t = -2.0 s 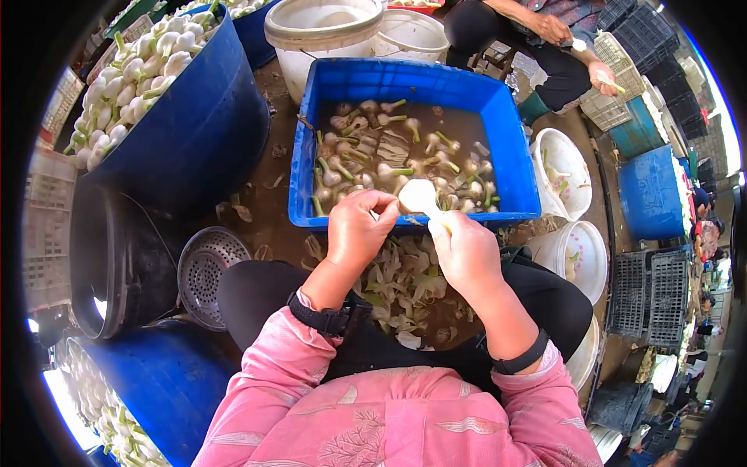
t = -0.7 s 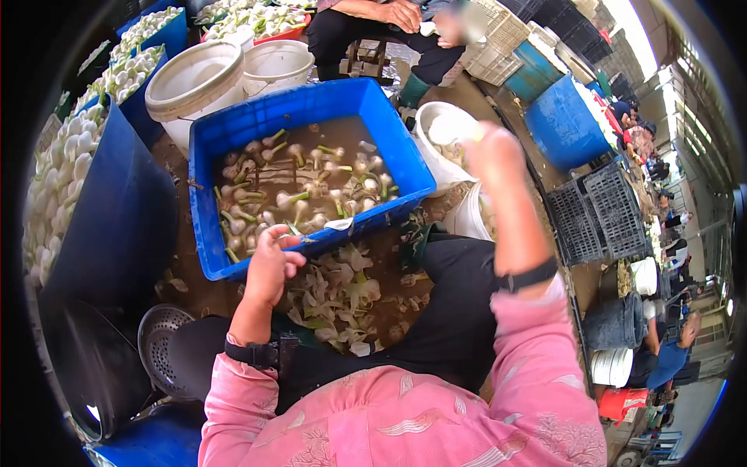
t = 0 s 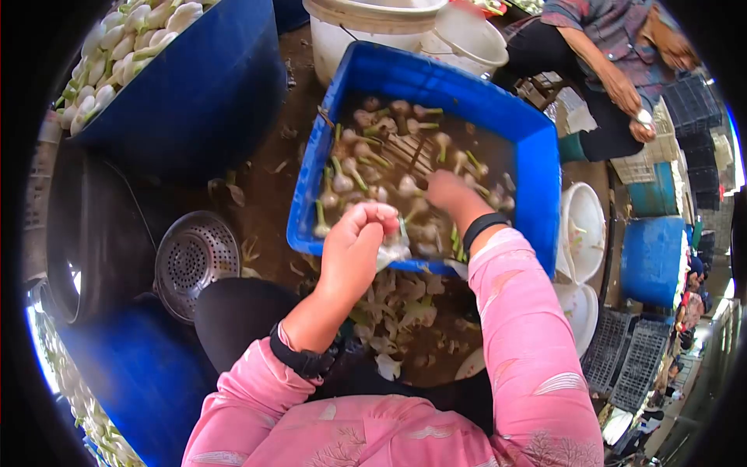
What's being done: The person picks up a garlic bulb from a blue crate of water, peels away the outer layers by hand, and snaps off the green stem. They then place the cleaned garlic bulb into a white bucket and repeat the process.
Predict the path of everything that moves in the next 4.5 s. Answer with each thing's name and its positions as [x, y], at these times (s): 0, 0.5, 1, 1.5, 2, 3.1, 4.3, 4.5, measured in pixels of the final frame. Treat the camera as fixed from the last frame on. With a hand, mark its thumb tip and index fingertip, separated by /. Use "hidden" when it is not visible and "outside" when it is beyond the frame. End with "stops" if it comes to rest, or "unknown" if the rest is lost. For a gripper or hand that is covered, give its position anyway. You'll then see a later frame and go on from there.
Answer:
white garlic bulb with stem: hidden [389, 163] [408, 215] [417, 261] [408, 242] [405, 272] [435, 315] [430, 303]
left hand: [378, 226]/[391, 214] [372, 158]/[401, 166] [416, 231]/[401, 197] [407, 260]/[426, 243] [399, 238]/[416, 229] [395, 237]/[430, 256] [430, 325]/[457, 271] [424, 316]/[450, 269]
right hand: [434, 191]/[433, 187] [411, 179]/[410, 168] [437, 235]/[435, 230] [479, 279]/[474, 284] [456, 259]/[457, 271] [466, 288]/[463, 284] [536, 257]/[517, 288] [459, 277]/[472, 284]

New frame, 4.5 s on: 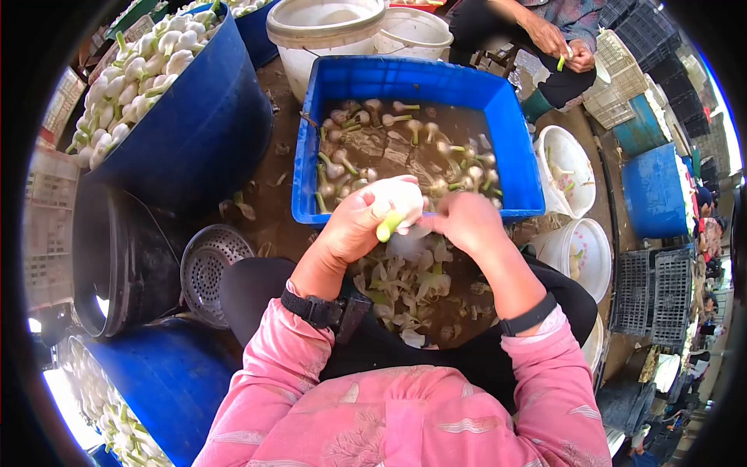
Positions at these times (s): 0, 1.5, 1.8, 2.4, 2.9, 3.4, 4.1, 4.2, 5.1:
white garlic bulb with stem: [399, 203] [427, 192] [428, 199] [404, 202] [555, 137] hidden hidden hidden hidden
white garlic bulb with stem: hidden hidden hidden hidden hidden hidden [392, 147] [390, 153] [383, 183]
left hand: [389, 200]/[414, 182] [403, 200]/[400, 200] [369, 176]/[372, 185] [393, 185]/[412, 184] [381, 177]/[387, 190] [402, 170]/[396, 172] [389, 145]/[385, 139] [393, 153]/[383, 143] [370, 172]/[402, 175]
right hand: [438, 205]/[453, 212] [424, 218]/[426, 221] [428, 220]/[422, 230] [421, 224]/[427, 214] [552, 149]/[548, 155] [456, 146]/[455, 145] [415, 152]/[415, 145] [414, 161]/[415, 154] [429, 198]/[426, 194]

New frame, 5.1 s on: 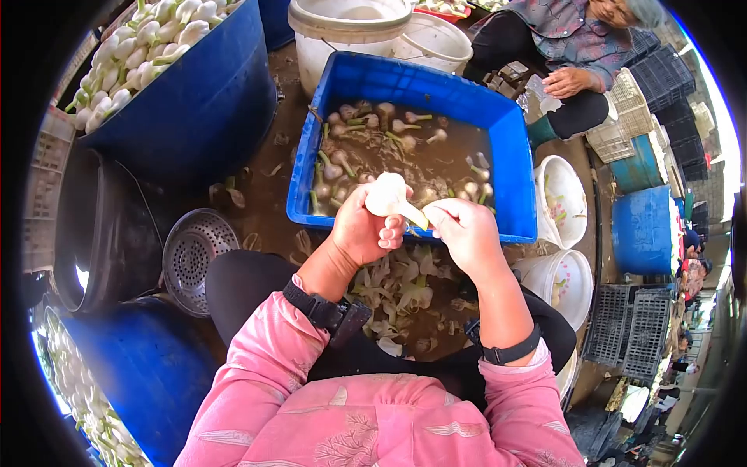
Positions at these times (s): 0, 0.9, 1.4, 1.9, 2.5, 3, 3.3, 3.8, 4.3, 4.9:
white garlic bulb with stem: [389, 196] [416, 229] [422, 234] [401, 206] [412, 233] [406, 198] [404, 234] [400, 237] [489, 186] hidden
left hand: [376, 182]/[409, 190] [414, 215]/[420, 218] [430, 243]/[433, 211] [380, 186]/[407, 192] [420, 225]/[424, 222] [366, 171]/[396, 166] [401, 193]/[420, 213] [395, 193]/[414, 222] [400, 204]/[423, 227] [389, 171]/[396, 174]
right hand: [434, 218]/[430, 213] [430, 234]/[434, 240] [444, 235]/[446, 249] [424, 251]/[435, 252] [436, 227]/[438, 218] [437, 196]/[436, 198] [461, 195]/[447, 197] [423, 224]/[422, 219] [506, 172]/[488, 173] [386, 160]/[385, 156]

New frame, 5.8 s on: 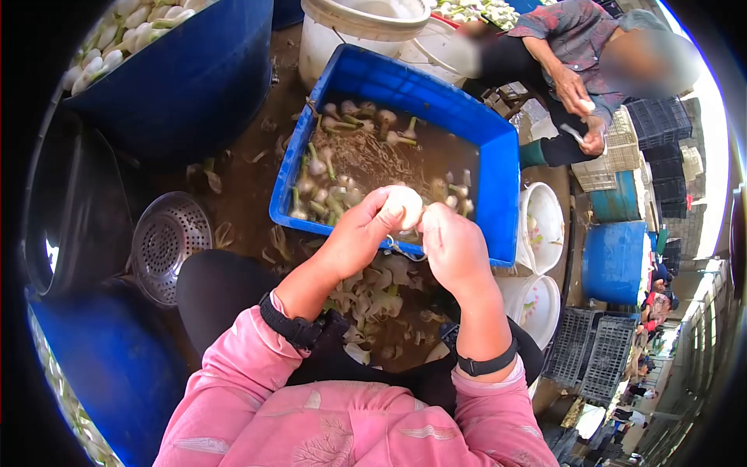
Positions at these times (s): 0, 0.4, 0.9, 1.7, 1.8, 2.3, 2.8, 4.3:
white garlic bulb with stem: [403, 207] [412, 230] [404, 219] [374, 221] [375, 221] [408, 241] [404, 225] [423, 253]
left hand: [403, 209]/[405, 194] [412, 230]/[419, 223] [402, 224]/[409, 207] [365, 187]/[395, 232] [364, 185]/[395, 229] [423, 248]/[431, 231] [411, 240]/[413, 199] [401, 228]/[389, 264]
right hand: [425, 224]/[430, 227] [427, 240]/[435, 246] [416, 234]/[430, 247] [422, 256]/[419, 247] [423, 258]/[421, 251] [447, 231]/[445, 230] [427, 233]/[417, 250] [435, 277]/[430, 283]

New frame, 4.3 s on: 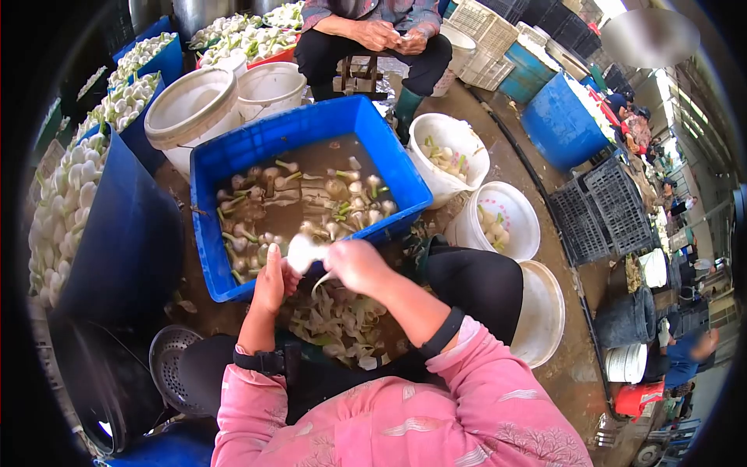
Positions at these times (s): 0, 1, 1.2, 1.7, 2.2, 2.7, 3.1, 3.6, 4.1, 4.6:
white garlic bulb with stem: hidden hidden hidden [243, 211] [258, 236] [270, 253] [269, 254] [283, 263] [288, 255] [275, 247]
left hand: [275, 246]/[295, 277] [314, 297]/[310, 290] [295, 261]/[301, 258] [230, 218]/[249, 208] [263, 240]/[256, 226] [255, 249]/[274, 235] [253, 236]/[277, 247] [283, 256]/[295, 251] [286, 259]/[286, 235] [262, 244]/[274, 233]
right hand: [327, 262]/[331, 269] [307, 183]/[307, 177] [291, 177]/[288, 168] [258, 208]/[253, 205] [278, 235]/[277, 230] [342, 221]/[352, 225] [308, 252]/[311, 251] [319, 266]/[318, 272] [318, 255]/[322, 265] [294, 272]/[304, 281]

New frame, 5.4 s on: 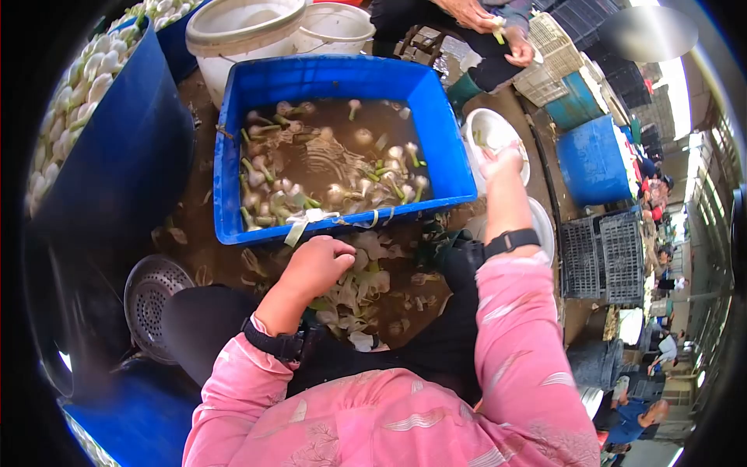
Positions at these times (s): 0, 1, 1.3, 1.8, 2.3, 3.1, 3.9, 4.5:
large garlic bulb with green stem: hidden [313, 144] [301, 149] [317, 183] [287, 181] [341, 219] [307, 206] [288, 198]
left hand: [348, 253]/[347, 252] [307, 154]/[275, 140] [303, 151]/[299, 143] [329, 193]/[304, 176] [272, 179]/[299, 182] [351, 237]/[336, 194] [280, 189]/[307, 181] [257, 188]/[286, 179]
right hand: [504, 139]/[493, 143] [312, 120]/[309, 137] [328, 142]/[328, 153] [346, 194]/[347, 191] [388, 198]/[395, 198] [364, 213]/[371, 224] [339, 208]/[348, 219] [343, 226]/[357, 216]

